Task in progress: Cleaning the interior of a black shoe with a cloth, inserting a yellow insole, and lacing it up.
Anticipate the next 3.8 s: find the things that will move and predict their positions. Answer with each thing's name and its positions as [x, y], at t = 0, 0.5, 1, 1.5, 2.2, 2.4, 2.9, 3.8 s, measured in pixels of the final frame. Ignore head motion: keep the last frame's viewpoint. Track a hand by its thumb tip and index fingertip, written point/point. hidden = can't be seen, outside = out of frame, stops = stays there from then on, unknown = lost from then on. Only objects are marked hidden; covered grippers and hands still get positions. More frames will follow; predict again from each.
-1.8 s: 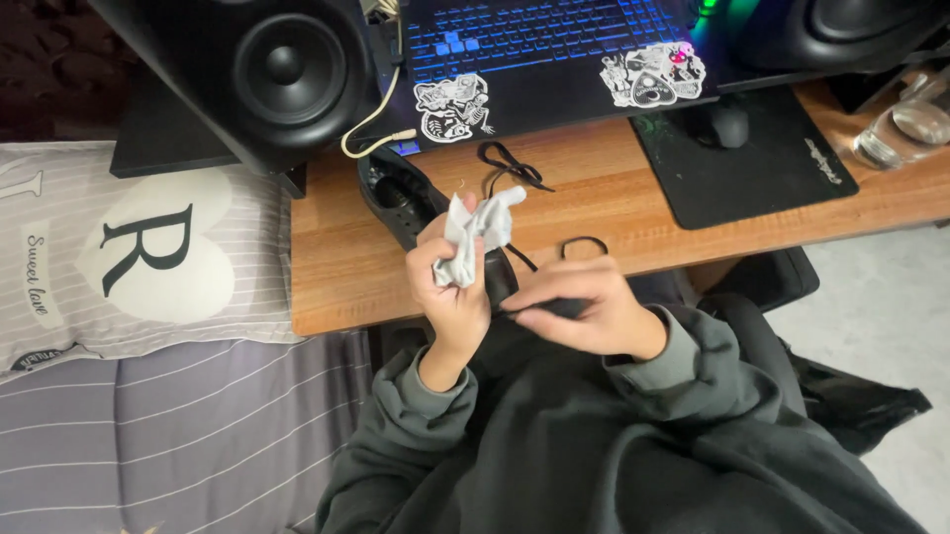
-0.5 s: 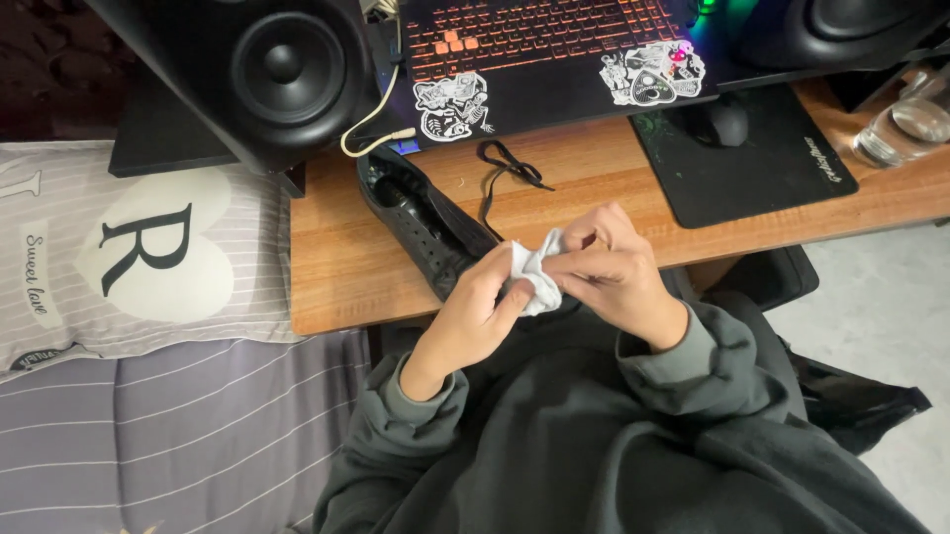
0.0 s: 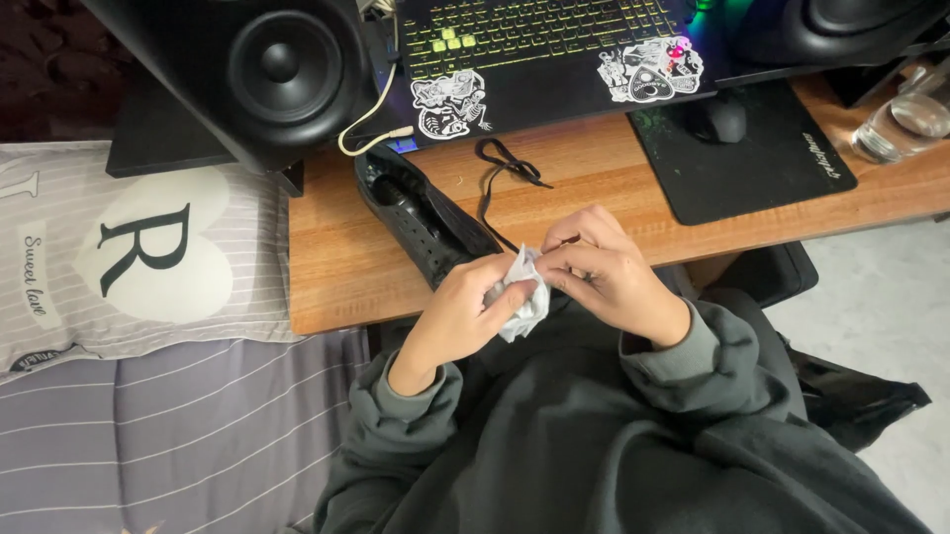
crumpled white cloth: [524, 297] [525, 304] [526, 304] [525, 301] [530, 315] [532, 317] [532, 340] [534, 350]
black shoelace: [488, 200] [485, 205] [485, 205] [484, 205] [574, 245] [579, 240] [591, 242] [592, 255]
left hand: [532, 283]/[517, 295] [532, 288]/[520, 306] [533, 283]/[510, 308] [534, 281]/[504, 308] [539, 301]/[508, 321] [535, 306]/[507, 324] [538, 325]/[524, 344] [540, 337]/[505, 350]
right hand: [540, 271]/[543, 271] [542, 270]/[544, 272] [559, 264]/[556, 262] [535, 277]/[542, 273] [608, 182]/[613, 197] [626, 165]/[628, 182] [657, 143]/[652, 156] [662, 154]/[670, 147]

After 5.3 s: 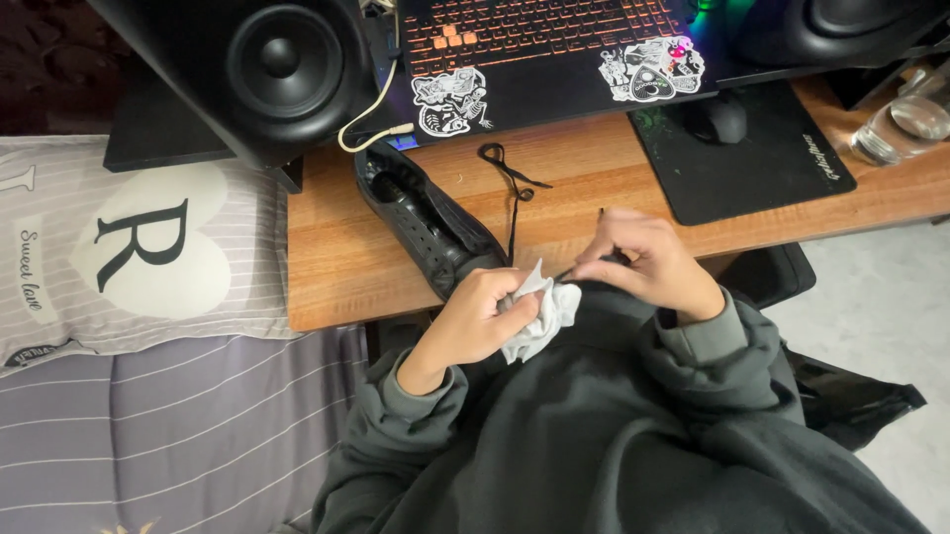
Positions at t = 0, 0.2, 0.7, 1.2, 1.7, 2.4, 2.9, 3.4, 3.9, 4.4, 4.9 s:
crumpled white cloth: [542, 311] [539, 311] [543, 318] [548, 341] [547, 308] [550, 311] [552, 324] [554, 346] [557, 313] [551, 299] [549, 310]
black shoelace: [567, 276] [564, 258] [579, 233] [534, 218] [515, 195] [553, 243] [597, 239] [632, 229] [596, 213] [598, 212] [594, 220]
left hand: [541, 298]/[513, 322] [539, 299]/[514, 324] [542, 307]/[525, 328] [549, 323]/[532, 352] [551, 293]/[529, 316] [549, 294]/[528, 318] [555, 309]/[538, 329] [560, 335]/[535, 355] [557, 302]/[538, 324] [550, 275]/[529, 303] [546, 292]/[529, 315]
right hand: [571, 280]/[576, 272] [581, 243]/[597, 230] [628, 155]/[648, 168] [648, 111]/[661, 124] [556, 290]/[540, 275] [608, 219]/[612, 252] [666, 153]/[660, 183] [734, 119]/[716, 144] [660, 151]/[658, 124] [583, 254]/[564, 259] [601, 229]/[591, 228]

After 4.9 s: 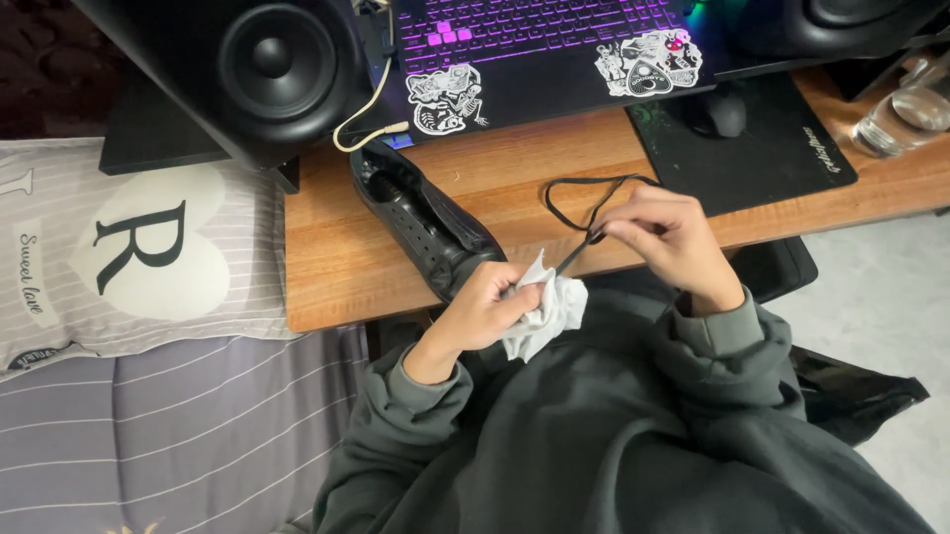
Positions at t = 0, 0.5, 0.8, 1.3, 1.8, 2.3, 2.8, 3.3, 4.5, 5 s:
crumpled white cloth: [548, 309] [544, 324] [548, 341] [553, 348] [543, 320] [543, 318] [543, 326] [458, 231] [781, 130] [781, 130]
black shoelace: [592, 217] [611, 216] [619, 216] [590, 212] [597, 198] [600, 195] [609, 198] [591, 205] [577, 204] [569, 203]
left hand: [545, 290]/[528, 313] [550, 310]/[526, 333] [554, 326]/[527, 348] [555, 337]/[537, 353] [548, 313]/[517, 333] [540, 310]/[523, 330] [538, 317]/[524, 338] [444, 237]/[451, 249] [469, 246]/[457, 250] [478, 245]/[462, 252]
right hand: [599, 226]/[589, 225] [681, 140]/[668, 137] [706, 123]/[690, 122] [633, 136]/[629, 114] [552, 296]/[548, 295] [557, 277]/[569, 279] [669, 150]/[671, 164] [623, 183]/[627, 141] [574, 187]/[581, 173] [560, 139]/[561, 127]

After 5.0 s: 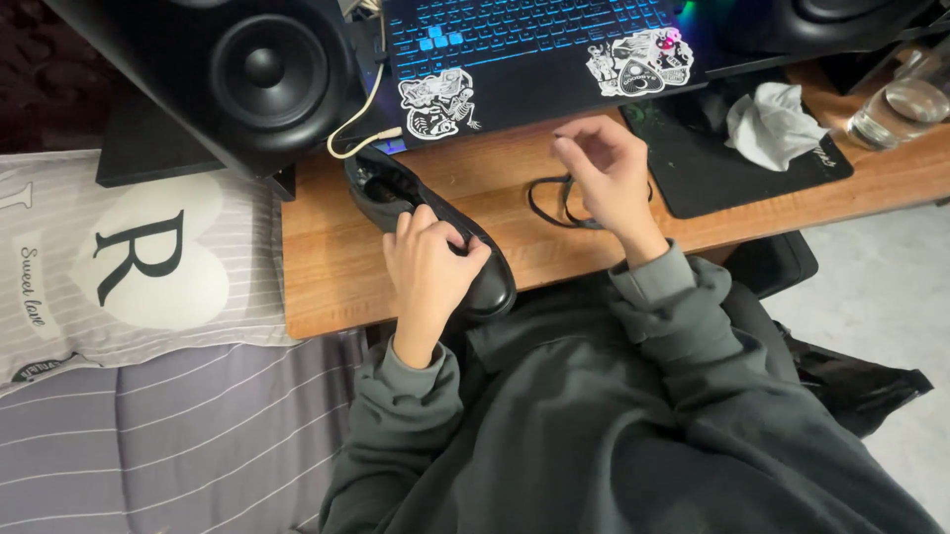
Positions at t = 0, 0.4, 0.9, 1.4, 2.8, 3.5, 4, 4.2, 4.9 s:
black shoelace: [563, 203] [594, 192] [593, 191] [594, 193] [577, 202] [583, 209] [593, 213] [582, 219] [600, 212]
left hand: [474, 248]/[458, 255] [478, 249]/[461, 254] [476, 246]/[461, 254] [470, 245]/[459, 254] [454, 245]/[454, 247] [441, 243]/[443, 241] [441, 246]/[441, 246] [431, 240]/[436, 234] [431, 280]/[428, 258]
right hand: [553, 141]/[553, 128] [485, 221]/[478, 211] [483, 228]/[480, 219] [487, 240]/[486, 214] [621, 164]/[617, 154] [649, 168]/[652, 166] [692, 158]/[680, 141] [604, 183]/[603, 170] [657, 137]/[662, 126]

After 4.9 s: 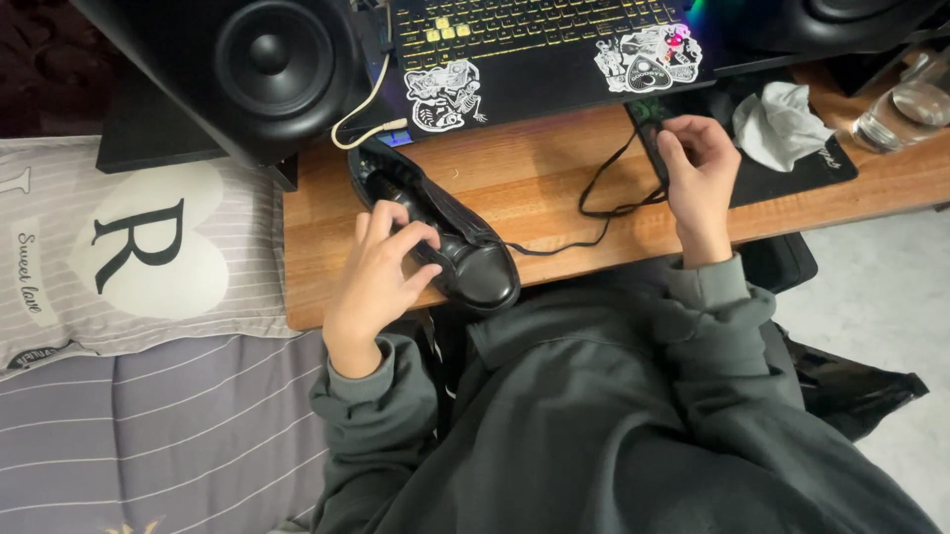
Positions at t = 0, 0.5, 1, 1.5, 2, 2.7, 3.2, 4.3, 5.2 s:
black shoelace: [606, 208] [619, 197] [653, 186] [650, 190] [647, 191] [642, 193] stops
left hand: [434, 271]/[432, 249] [493, 257]/[473, 254] [501, 261]/[486, 255] [494, 255]/[482, 254] [484, 265]/[481, 251] [485, 266]/[482, 250] [489, 258]/[484, 251] [491, 251]/[491, 250] [484, 263]/[483, 250]
right hand: [665, 134]/[671, 122] [683, 122]/[677, 120] [559, 198]/[563, 191] [504, 242]/[519, 227] [504, 253]/[524, 234] [499, 268]/[507, 268] [501, 267]/[510, 273] [498, 268]/[518, 278] [494, 263]/[505, 255]

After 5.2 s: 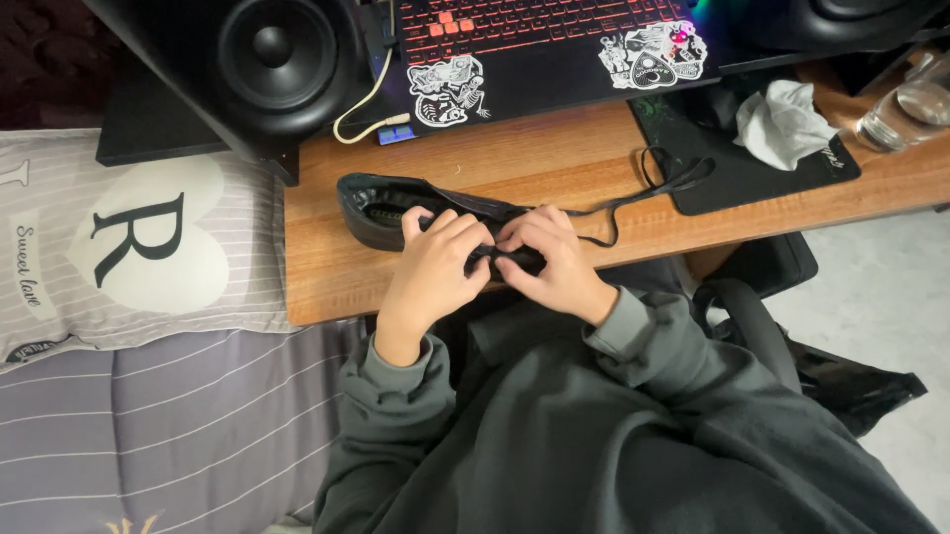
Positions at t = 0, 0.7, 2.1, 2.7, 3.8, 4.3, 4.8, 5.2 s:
left hand: [484, 262]/[484, 249] [484, 259]/[480, 258] [489, 231]/[476, 235] [484, 219]/[470, 229] [478, 210]/[465, 228] [459, 191]/[453, 214] [478, 195]/[475, 204] [489, 198]/[484, 200]
right hand: [495, 262]/[506, 253] [494, 246]/[499, 240] [491, 229]/[489, 220] [485, 218]/[484, 219] [487, 224]/[504, 225] [473, 233]/[473, 209] [475, 223]/[480, 218] [485, 217]/[488, 218]

